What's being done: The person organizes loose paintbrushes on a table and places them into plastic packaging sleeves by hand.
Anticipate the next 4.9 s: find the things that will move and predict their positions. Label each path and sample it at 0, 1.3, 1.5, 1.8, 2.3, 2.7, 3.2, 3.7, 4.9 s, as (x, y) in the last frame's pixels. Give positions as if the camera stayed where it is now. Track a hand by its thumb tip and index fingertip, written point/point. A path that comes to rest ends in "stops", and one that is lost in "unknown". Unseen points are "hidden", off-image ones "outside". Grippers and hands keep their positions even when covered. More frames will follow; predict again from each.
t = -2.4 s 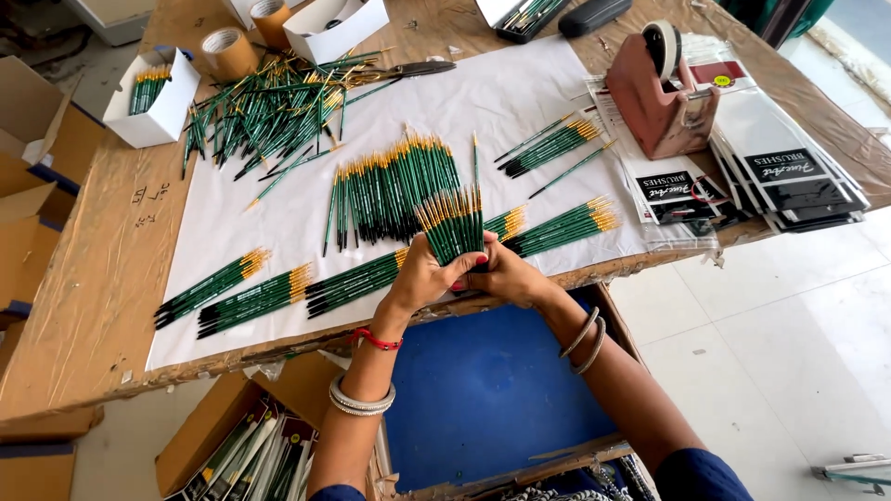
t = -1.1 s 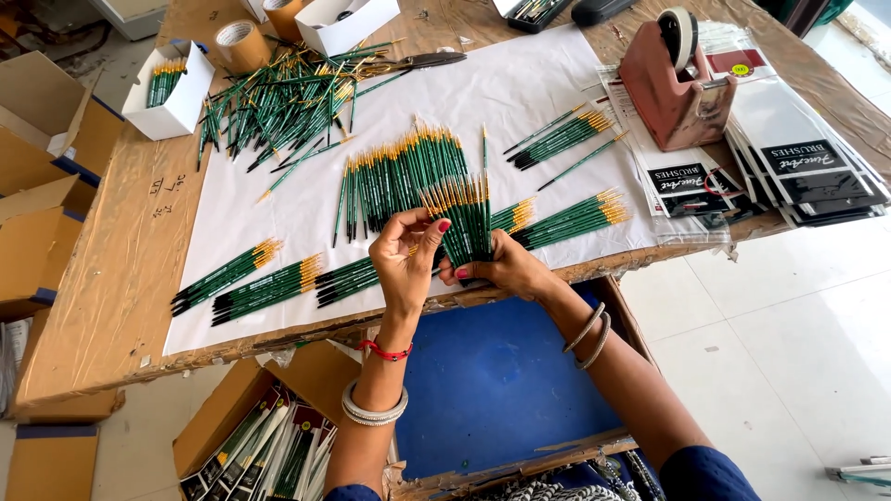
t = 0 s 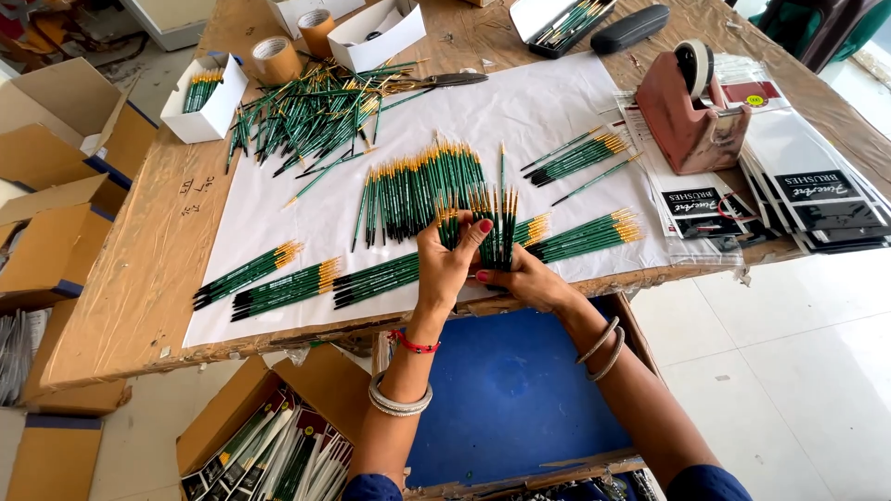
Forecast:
bunch of green paintbrushes: (480, 234) (469, 341) (363, 180) (450, 211) (463, 216) (435, 263) (417, 270) (410, 259) (265, 230)
left hand: (474, 222)/(474, 225) (495, 314)/(505, 306) (401, 171)/(410, 148) (481, 207)/(487, 201) (503, 221)/(504, 216) (460, 247)/(458, 258) (449, 249)/(452, 274) (453, 243)/(453, 271) (286, 220)/(256, 213)
right hand: (481, 275)/(471, 265) (483, 273)/(463, 260) (482, 277)/(452, 257) (488, 278)/(460, 255) (495, 280)/(477, 264) (495, 261)/(475, 239) (491, 160)/(505, 161) (485, 149)/(492, 157) (529, 259)/(514, 257)

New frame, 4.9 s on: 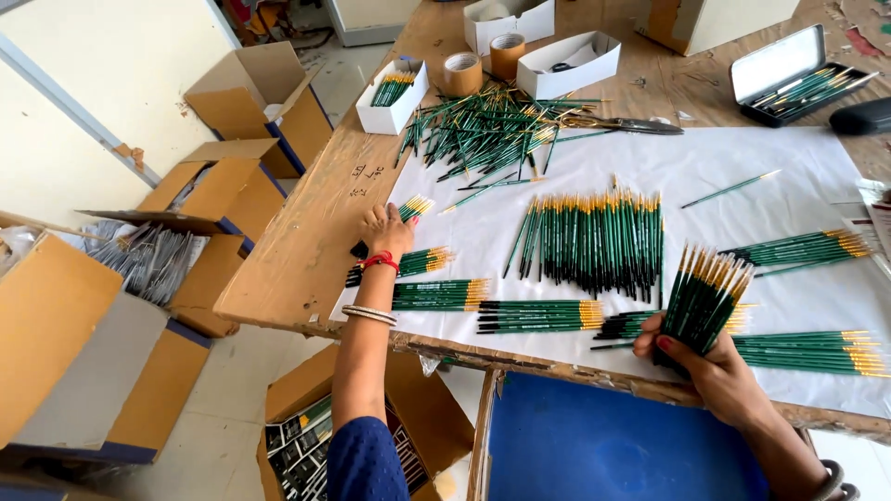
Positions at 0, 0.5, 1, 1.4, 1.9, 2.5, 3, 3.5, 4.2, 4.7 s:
bunch of green paintbrushes: (700, 309) (674, 296) (680, 272) (625, 284) (628, 283) (634, 288) (641, 284) (641, 286) (650, 287) (652, 285)
left hand: (415, 219)/(391, 205) (404, 215)/(391, 200) (567, 255)/(581, 223) (652, 328)/(656, 308) (652, 322)/(662, 306) (607, 275)/(600, 265) (598, 263)/(596, 255) (592, 285)/(598, 287) (632, 278)/(629, 279) (643, 269)/(634, 267)
right hand: (667, 337)/(648, 329) (648, 341)/(635, 327) (635, 324)/(630, 308) (605, 327)/(601, 301) (608, 327)/(606, 302) (606, 330)/(600, 318) (612, 328)/(604, 313) (613, 330)/(602, 313) (614, 328)/(604, 308) (617, 324)/(606, 300)

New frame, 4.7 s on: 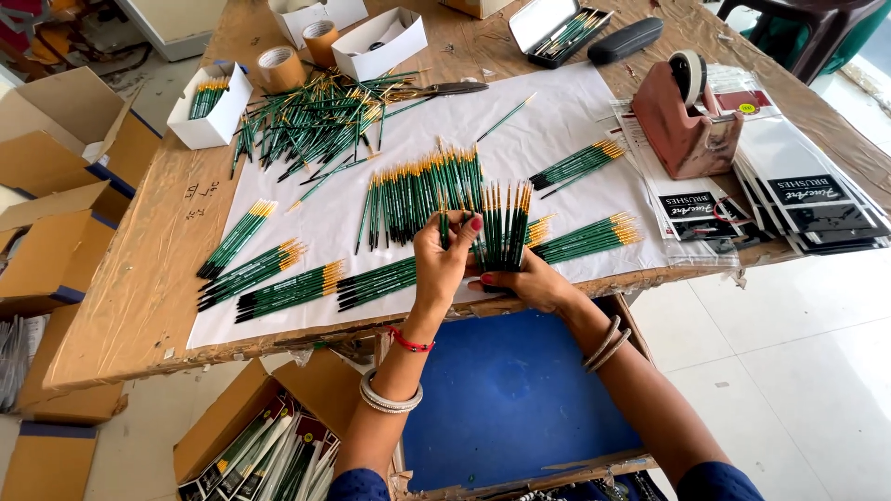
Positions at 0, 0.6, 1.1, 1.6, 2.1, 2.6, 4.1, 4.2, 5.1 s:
bunch of green paintbrushes: (498, 234) (486, 231) (458, 219) (462, 220) (440, 267) (443, 281) (569, 250) (562, 223) (514, 235)
few green paintbrushes: hidden hidden (512, 228) (513, 230) (533, 231) (416, 145) (493, 183) stops
left hand: (482, 222)/(479, 222) (460, 213)/(468, 211) (474, 215)/(484, 225) (502, 230)/(500, 226) (467, 248)/(470, 263) (472, 260)/(458, 293) (531, 483)/(517, 450) outside/(521, 473) unknown
right hand: (483, 277)/(470, 259) (485, 279)/(469, 263) (488, 278)/(470, 259) (487, 279)/(471, 261) (492, 274)/(472, 248) (423, 157)/(436, 160) (524, 267)/(552, 281) (518, 223)/(535, 256) (491, 232)/(505, 264)

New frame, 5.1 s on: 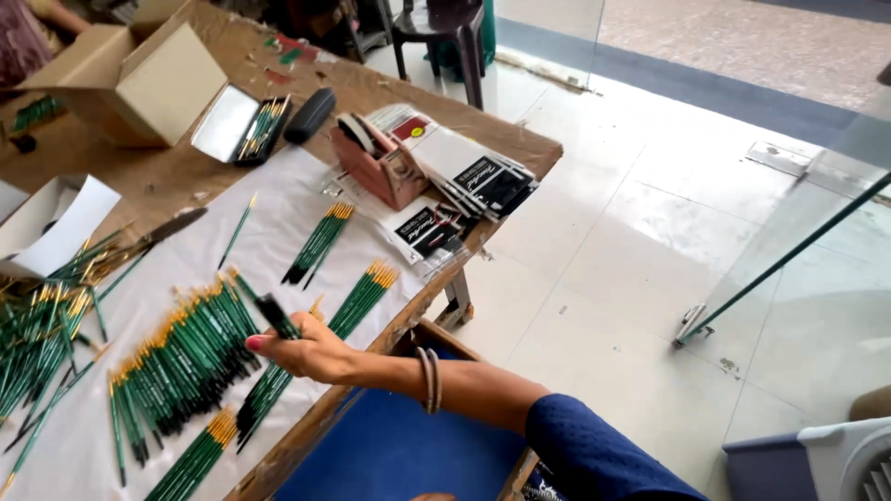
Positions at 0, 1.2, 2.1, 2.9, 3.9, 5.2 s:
bunch of green paintbrushes: (284, 326) (553, 240) (490, 183) (467, 192) (387, 438) (317, 478)
stack of printed plastic sleeves: (471, 167) (477, 172) (461, 111) (430, 66) (325, 500) (334, 495)
right hand: (257, 337)/(292, 356) (549, 207)/(517, 203) (494, 178)/(471, 164) (467, 187)/(459, 179) (369, 483)/(382, 456) (266, 458)/(275, 459)

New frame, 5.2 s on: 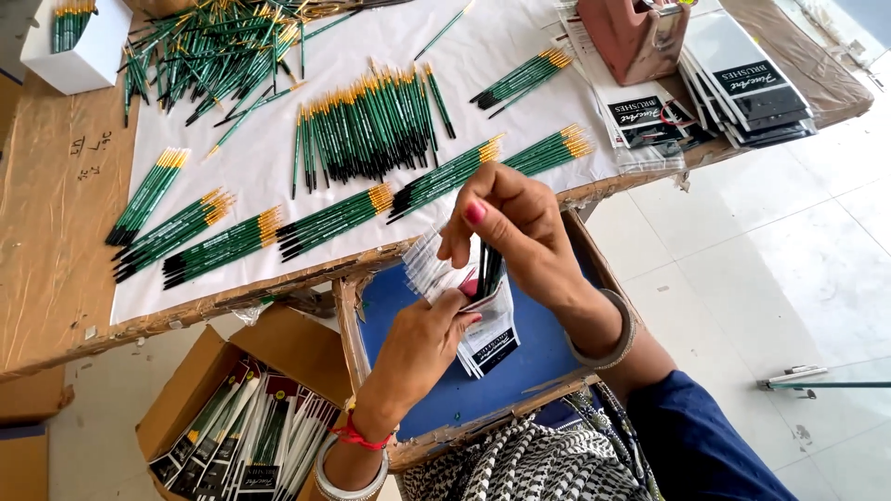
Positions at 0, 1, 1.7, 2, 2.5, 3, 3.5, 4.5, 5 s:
bunch of green paintbrushes: (536, 157) (536, 157) (536, 157) (529, 188) (633, 103) (488, 209) hidden hidden hidden
stack of printed plastic sleeves: (459, 299) (368, 252) (438, 333) (437, 336) (447, 298) (461, 273) (461, 248) (428, 302) (408, 339)
printed plastic sleeve: (487, 327) (527, 369) stops
printed plastic sleeve: hidden hidden hidden hidden hidden (477, 323) (472, 295) (407, 327) (407, 327)
left hand: (476, 317)/(462, 304) (406, 300)/(393, 251) (434, 350)/(430, 335) (429, 346)/(425, 332) (451, 313)/(444, 295) (480, 291)/(474, 272) (480, 285)/(467, 281) (458, 327)/(445, 289) (445, 369)/(413, 332)
right hand: (459, 222)/(456, 231) (494, 322)/(482, 286) (525, 187)/(514, 152) (536, 193)/(529, 175) (631, 92)/(620, 127) (461, 217)/(469, 225) (523, 279)/(533, 251) (454, 295)/(456, 288) (420, 318)/(450, 331)

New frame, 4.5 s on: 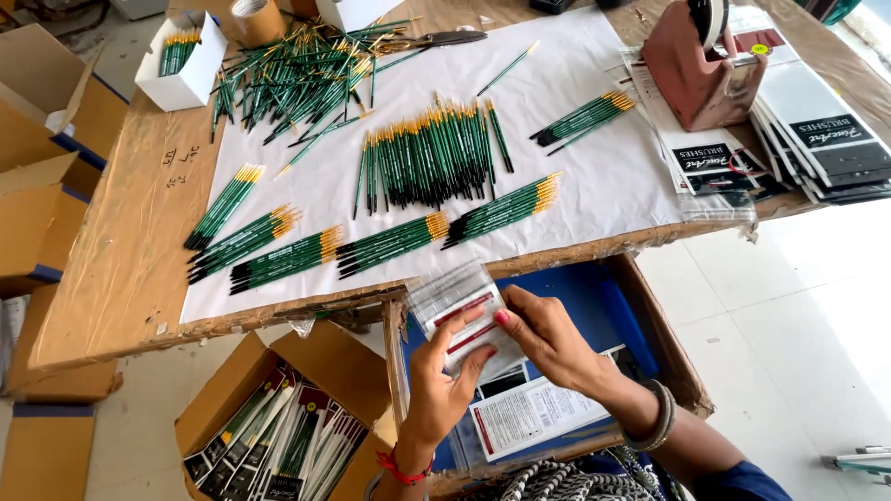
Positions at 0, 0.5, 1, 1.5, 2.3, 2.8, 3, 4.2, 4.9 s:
bunch of green paintbrushes: (500, 212) (500, 212) (500, 212) (500, 212) (506, 214) (627, 172) (586, 254) hidden hidden
stack of printed plastic sleeves: (466, 323) (444, 357) (438, 338) (409, 349) (429, 354) (443, 288) (467, 271) (434, 282) (473, 307)
printed plastic sleeve: hidden hidden hidden hidden hidden hidden hidden (515, 317) (526, 396)
left hand: (494, 349)/(484, 311) (478, 390)/(450, 351) (471, 373)/(454, 349) (425, 369)/(420, 361) (425, 360)/(420, 350) (477, 329)/(466, 302) (489, 321)/(492, 291) (439, 330)/(429, 296) (493, 327)/(481, 291)
right hand: (492, 318)/(494, 311) (458, 337)/(485, 352) (466, 330)/(485, 344) (489, 374)/(474, 352) (514, 213)/(515, 213) (632, 144)/(611, 199) (555, 236)/(540, 269) (527, 340)/(509, 311) (502, 312)/(494, 294)

